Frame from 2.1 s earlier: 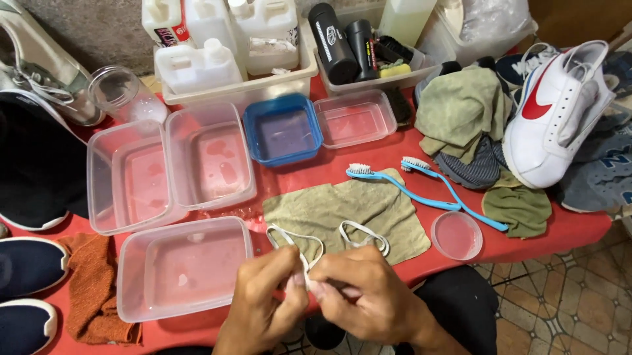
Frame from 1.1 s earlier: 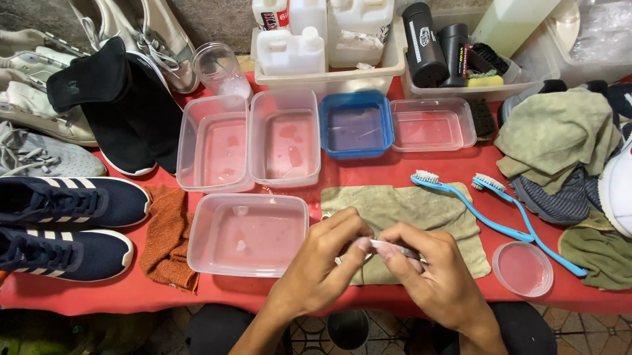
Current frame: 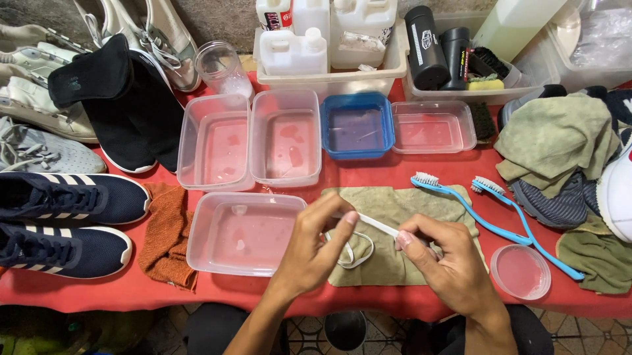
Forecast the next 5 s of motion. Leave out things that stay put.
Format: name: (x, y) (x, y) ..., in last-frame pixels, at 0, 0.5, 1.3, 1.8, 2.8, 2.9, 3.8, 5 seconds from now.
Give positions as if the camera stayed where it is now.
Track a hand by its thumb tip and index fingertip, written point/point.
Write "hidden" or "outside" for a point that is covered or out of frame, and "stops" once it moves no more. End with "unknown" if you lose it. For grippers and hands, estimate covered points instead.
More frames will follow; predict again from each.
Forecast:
white shoelace: (377, 225) (389, 224) (384, 237) (380, 245) (379, 249) stops
left hand: (356, 214)/(351, 229) (366, 221)/(367, 232) (378, 238)/(368, 255) (375, 239)/(361, 254) (375, 248)/(360, 264) (376, 250)/(364, 265) (370, 248)/(362, 261) (375, 254)/(365, 269)
right hand: (399, 236)/(402, 254) (414, 233)/(413, 250) (380, 239)/(374, 245) (377, 246)/(379, 260) (382, 254)/(384, 267) (384, 250)/(381, 251) (381, 253)/(380, 263) (384, 251)/(383, 261)

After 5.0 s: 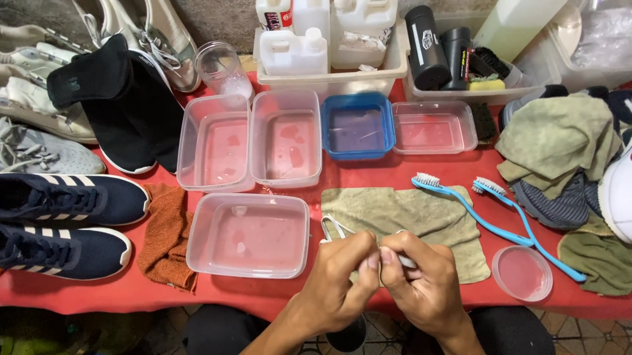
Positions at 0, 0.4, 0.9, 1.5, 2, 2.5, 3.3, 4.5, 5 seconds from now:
white shoelace: (380, 254) (377, 255) (378, 256) (377, 253) (378, 256) (377, 247) (376, 234) (383, 240) (383, 235)
left hand: (375, 256)/(366, 271) (373, 252)/(364, 265) (374, 257)/(363, 270) (370, 252)/(365, 264) (372, 251)/(363, 266) (372, 257)/(365, 271) (365, 235)/(367, 245) (374, 233)/(371, 249) (367, 227)/(364, 244)
right hand: (385, 253)/(383, 263) (382, 259)/(378, 266) (381, 258)/(379, 267) (383, 256)/(378, 265) (386, 258)/(380, 267) (382, 249)/(377, 259) (393, 240)/(380, 252) (394, 241)/(396, 261) (399, 237)/(398, 255)

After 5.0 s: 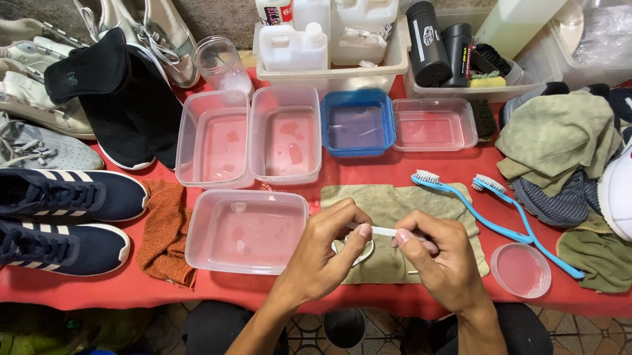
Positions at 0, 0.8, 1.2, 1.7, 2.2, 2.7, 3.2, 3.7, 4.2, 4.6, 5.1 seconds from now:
white shoelace: (383, 232) (386, 235) (382, 245) (373, 239) (378, 239) (383, 243) (381, 248) (384, 250) (381, 252) (382, 250) (385, 249)
left hand: (368, 224)/(364, 241) (381, 241)/(374, 252) (371, 244)/(369, 254) (364, 240)/(359, 248) (367, 242)/(366, 252) (375, 248)/(371, 260) (374, 246)/(370, 256) (378, 255)/(373, 268) (374, 252)/(370, 262) stops
right hand: (400, 234)/(398, 252) (389, 234)/(390, 248) (385, 244)/(381, 247) (380, 248)/(379, 259) (386, 244)/(386, 259) (386, 241)/(384, 258) (386, 255)/(387, 267) (389, 251)/(389, 267) (386, 256)/(389, 274) (388, 251)/(386, 265) (392, 252)/(391, 268)

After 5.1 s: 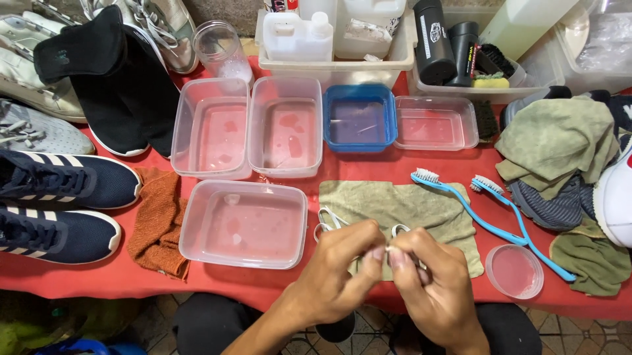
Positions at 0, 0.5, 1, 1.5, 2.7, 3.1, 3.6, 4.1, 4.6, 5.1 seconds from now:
white shoelace: (388, 248) (384, 231) (384, 237) (385, 232) (382, 245) (388, 253) (386, 258) (392, 263) (396, 267) (391, 275)
left hand: (381, 249)/(375, 261) (356, 222)/(360, 240) (374, 233)/(371, 242) (365, 224)/(364, 236) (376, 245)/(375, 253) (379, 256)/(377, 268) (377, 257)/(375, 266) (384, 266)/(382, 278) (387, 275)/(384, 288) (385, 272)/(380, 279)
right hand: (395, 251)/(393, 267) (416, 233)/(402, 250) (395, 240)/(387, 246) (410, 232)/(405, 246) (385, 249)/(390, 267) (391, 251)/(397, 273) (391, 262)/(397, 283) (395, 262)/(392, 282) (396, 270)/(392, 288) (389, 284)/(404, 302)

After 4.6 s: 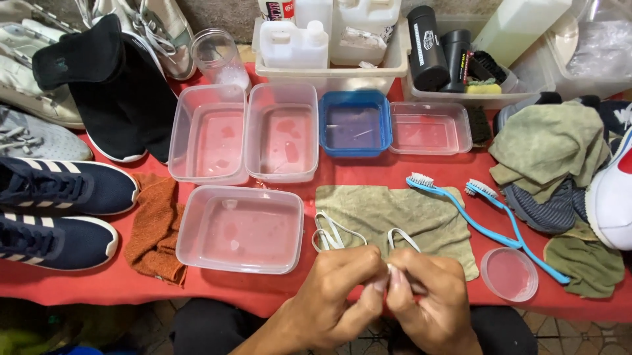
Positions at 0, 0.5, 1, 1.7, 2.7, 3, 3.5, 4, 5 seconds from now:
white shoelace: (389, 269) (385, 277) (383, 271) (381, 268) (384, 249) (381, 249) (382, 255) (381, 256) (379, 273)
left hand: (381, 278)/(377, 290) (378, 275)/(374, 282) (373, 268)/(373, 277) (371, 264)/(369, 273) (377, 244)/(375, 254) (372, 246)/(366, 258) (375, 254)/(371, 264) (374, 263)/(366, 275) (370, 267)/(361, 279)
right hand: (390, 272)/(387, 290) (383, 286)/(398, 304) (384, 279)/(397, 301) (383, 275)/(395, 297) (388, 252)/(386, 268) (394, 251)/(388, 268) (386, 263)/(386, 280) (384, 262)/(385, 275) (382, 279)/(386, 293)

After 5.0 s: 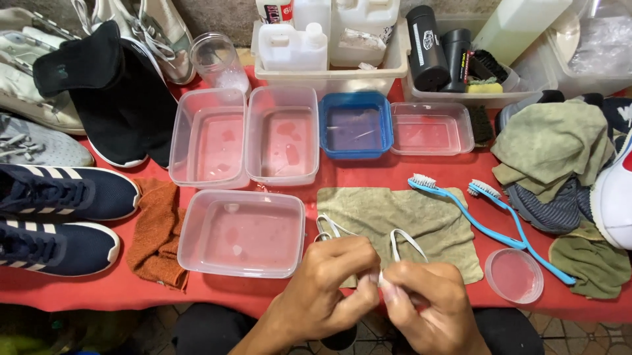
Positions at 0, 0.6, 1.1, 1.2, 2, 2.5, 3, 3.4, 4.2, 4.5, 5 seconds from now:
white shoelace: (381, 277) (386, 269) (387, 277) (386, 289) (389, 280) (384, 266) (380, 248) (377, 245) (382, 243) (386, 250) (388, 259)
left hand: (372, 272)/(363, 283) (379, 288)/(372, 297) (380, 295)/(372, 304) (378, 288)/(367, 297) (381, 296)/(372, 306) (373, 279)/(367, 287) (367, 245)/(363, 259) (360, 238)/(355, 254) (371, 241)/(370, 254) (377, 256)/(366, 267) (376, 264)/(371, 275)
right hand: (385, 283)/(388, 298) (386, 274)/(382, 283) (388, 284)/(384, 294) (390, 295)/(399, 309) (396, 283)/(393, 302) (390, 269)/(386, 283) (396, 249)/(382, 263) (392, 252)/(391, 269) (393, 248)/(386, 261) (388, 250)/(392, 267) (384, 256)/(393, 270)

